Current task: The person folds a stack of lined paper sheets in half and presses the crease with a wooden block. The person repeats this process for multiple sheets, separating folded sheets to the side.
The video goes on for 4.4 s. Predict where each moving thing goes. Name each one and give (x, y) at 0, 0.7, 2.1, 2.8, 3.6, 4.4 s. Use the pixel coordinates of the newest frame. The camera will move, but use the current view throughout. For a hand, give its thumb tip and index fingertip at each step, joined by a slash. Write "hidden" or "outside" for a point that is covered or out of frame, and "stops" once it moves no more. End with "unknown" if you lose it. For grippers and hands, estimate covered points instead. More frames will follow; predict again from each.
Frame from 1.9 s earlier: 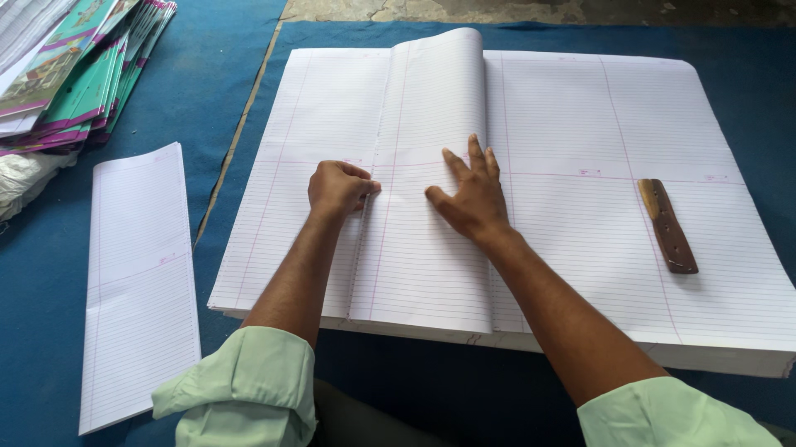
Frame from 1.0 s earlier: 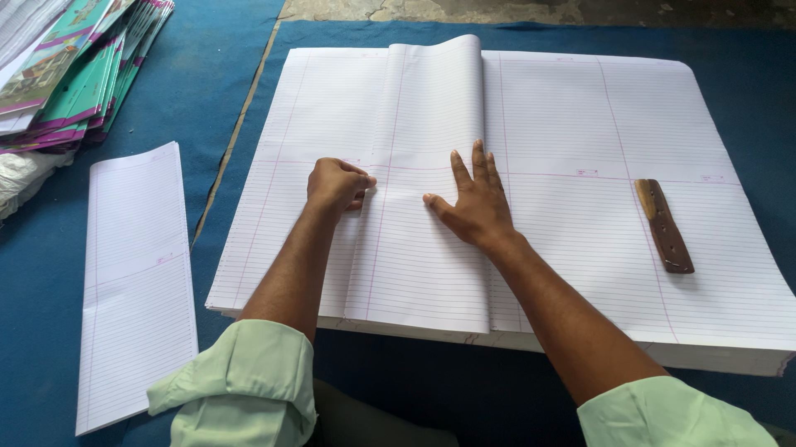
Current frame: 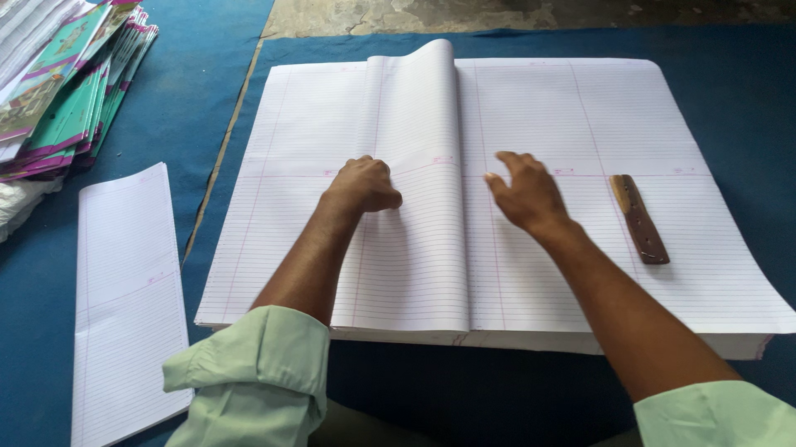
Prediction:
brown wooden block: (639, 219) (638, 217) (461, 231) (459, 181) (452, 105) (451, 58)
left hand: (385, 204)/(380, 202) (414, 220)/(403, 170) (412, 218)/(396, 161) (411, 218)/(397, 150) (411, 213)/(396, 150) (409, 208)/(397, 143)
right hand: (487, 176)/(501, 154) (622, 206)/(633, 192) (465, 245)/(446, 219) (463, 194)/(449, 172) (455, 118)/(453, 94) (452, 68)/(457, 46)

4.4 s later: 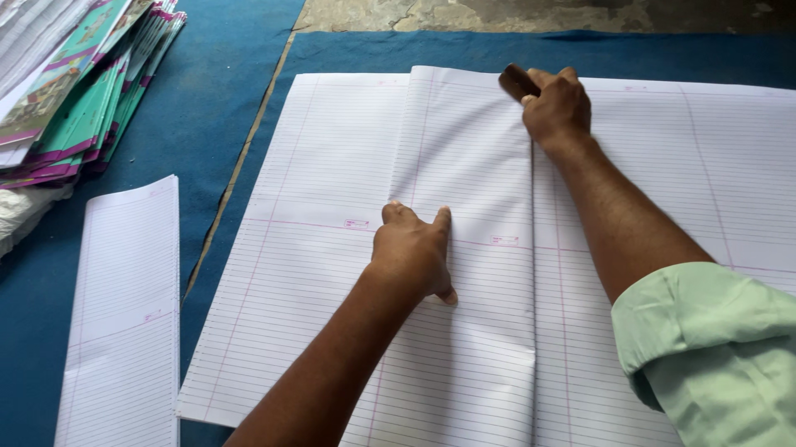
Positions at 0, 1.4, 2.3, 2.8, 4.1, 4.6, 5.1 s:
folded bundle of lined paper: (460, 245) (463, 255) (462, 263) (464, 263) (467, 265) (473, 278) (491, 286)
brown wooden block: (527, 91) (531, 180) (541, 298) (542, 412) outside (769, 345) outside
left hand: (453, 308)/(442, 207) (454, 320)/(445, 219) (462, 323)/(434, 242) (462, 325)/(433, 245) (464, 321)/(432, 255) (524, 351)/(506, 297) (573, 369)/(536, 300)
right hand: (524, 99)/(534, 70) (530, 193)/(528, 161) (542, 315)/(532, 275) (544, 429)/(517, 384) outside (774, 368)/(766, 315) outside

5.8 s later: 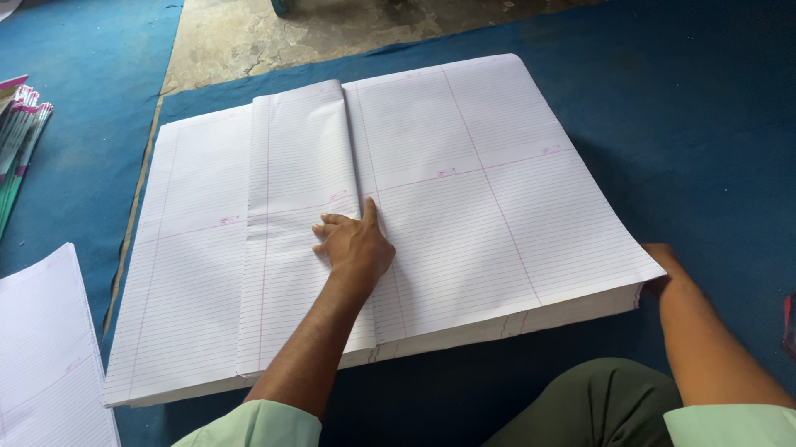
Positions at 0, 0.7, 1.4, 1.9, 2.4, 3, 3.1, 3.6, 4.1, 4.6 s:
folded bundle of lined paper: (303, 211) (302, 210) (344, 200) (369, 170) (341, 188) (340, 200) (339, 200) (293, 207) (114, 249) outside
left hand: (371, 242)/(365, 200) (357, 235)/(356, 200) (370, 190)/(349, 151) (331, 150)/(309, 122) (294, 223)/(281, 207) (314, 251)/(295, 252) (314, 247)/(289, 243) (260, 246)/(254, 240) (74, 297)/(62, 287) outside
right hand: (623, 248)/(623, 245) (599, 185)/(608, 177) (410, 207)/(420, 220) (413, 184)/(409, 204) (377, 235)/(397, 230) (375, 247)/(394, 231) (379, 243)/(394, 229) (333, 248)/(345, 229) (162, 286)/(189, 261) (40, 364)/(71, 333)

